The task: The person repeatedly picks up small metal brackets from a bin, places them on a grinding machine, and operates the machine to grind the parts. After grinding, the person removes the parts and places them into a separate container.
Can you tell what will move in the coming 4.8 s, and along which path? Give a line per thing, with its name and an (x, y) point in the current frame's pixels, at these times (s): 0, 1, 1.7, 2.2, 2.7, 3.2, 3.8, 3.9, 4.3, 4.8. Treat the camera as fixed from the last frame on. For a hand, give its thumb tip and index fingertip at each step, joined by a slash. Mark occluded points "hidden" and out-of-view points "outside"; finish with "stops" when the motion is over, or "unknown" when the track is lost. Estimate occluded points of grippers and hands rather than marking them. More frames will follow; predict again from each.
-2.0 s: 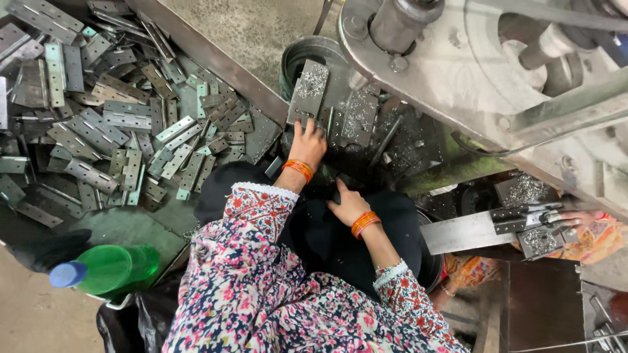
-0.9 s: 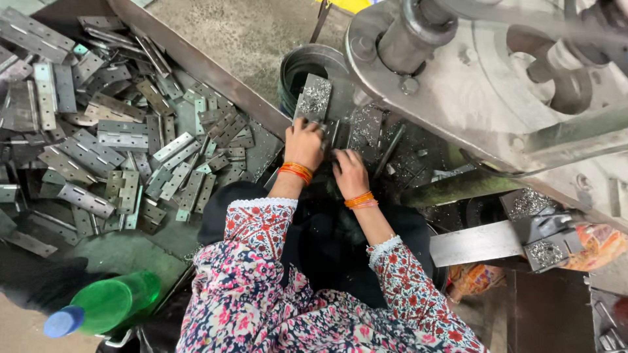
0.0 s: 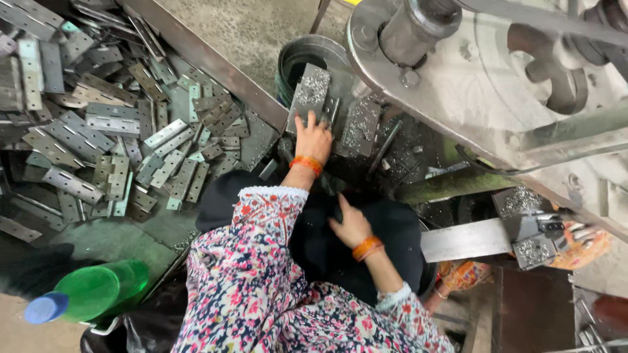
steel hinge: (333, 116) (332, 99) (336, 98) hidden hidden hidden hidden hidden hidden hidden
steel hinge: hidden hidden hidden (192, 177) (220, 128) (335, 102) (339, 96) (340, 91) (340, 91) (336, 102)
bent metal lever with dark grip: (335, 196) (327, 198) (332, 203) (323, 197) (328, 195) (332, 194) (324, 204) (327, 200) (326, 203) (323, 205)
left hand: (325, 135)/(324, 130) (329, 125)/(327, 117) (330, 124)/(325, 110) (196, 184)/(193, 176) (232, 142)/(222, 126) (328, 151)/(331, 137) (325, 140)/(324, 133) (326, 137)/(325, 131) (328, 128)/(327, 124) (329, 123)/(327, 121)
right hand: (330, 222)/(340, 193) (324, 221)/(335, 193) (329, 223)/(339, 195) (323, 214)/(331, 188) (326, 215)/(332, 190) (327, 210)/(335, 186) (319, 229)/(332, 199) stops

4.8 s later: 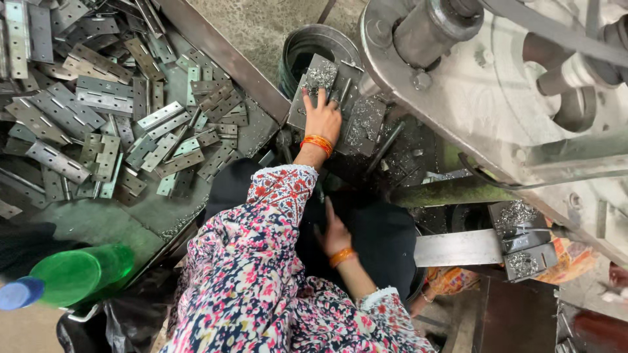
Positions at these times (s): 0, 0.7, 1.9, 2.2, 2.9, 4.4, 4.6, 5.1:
steel hinge: (343, 96) (350, 97) (335, 132) (363, 133) (337, 112) (346, 92) (347, 91) (313, 93)
bent metal lever with dark grip: (321, 200) (323, 204) (330, 189) (330, 189) (331, 192) (328, 196) (331, 193) (335, 200)
left hand: (334, 116)/(332, 114) (337, 116)/(338, 101) (327, 142)/(333, 131) (330, 125)/(332, 113) (329, 130)/(328, 123) (336, 119)/(336, 111) (339, 116)/(336, 109) (324, 115)/(319, 103)
right hand: (316, 224)/(331, 194) (314, 230)/(329, 200) (341, 189)/(354, 166) (373, 145)/(380, 135) (327, 213)/(340, 184) (321, 220)/(335, 190) (327, 218)/(338, 190) (328, 222)/(340, 193)

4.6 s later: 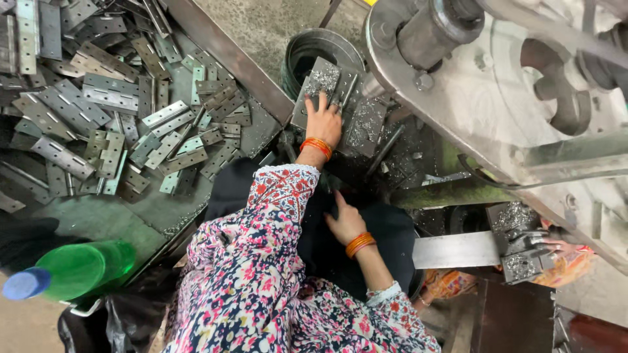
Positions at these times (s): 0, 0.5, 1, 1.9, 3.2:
steel hinge: (347, 94) (315, 95) hidden hidden hidden
steel hinge: hidden hidden (192, 151) (348, 93) (352, 85)
left hand: (339, 119)/(336, 112) (326, 117)/(321, 105) (198, 155)/(200, 147) (329, 119)/(332, 108) (336, 124)/(333, 122)

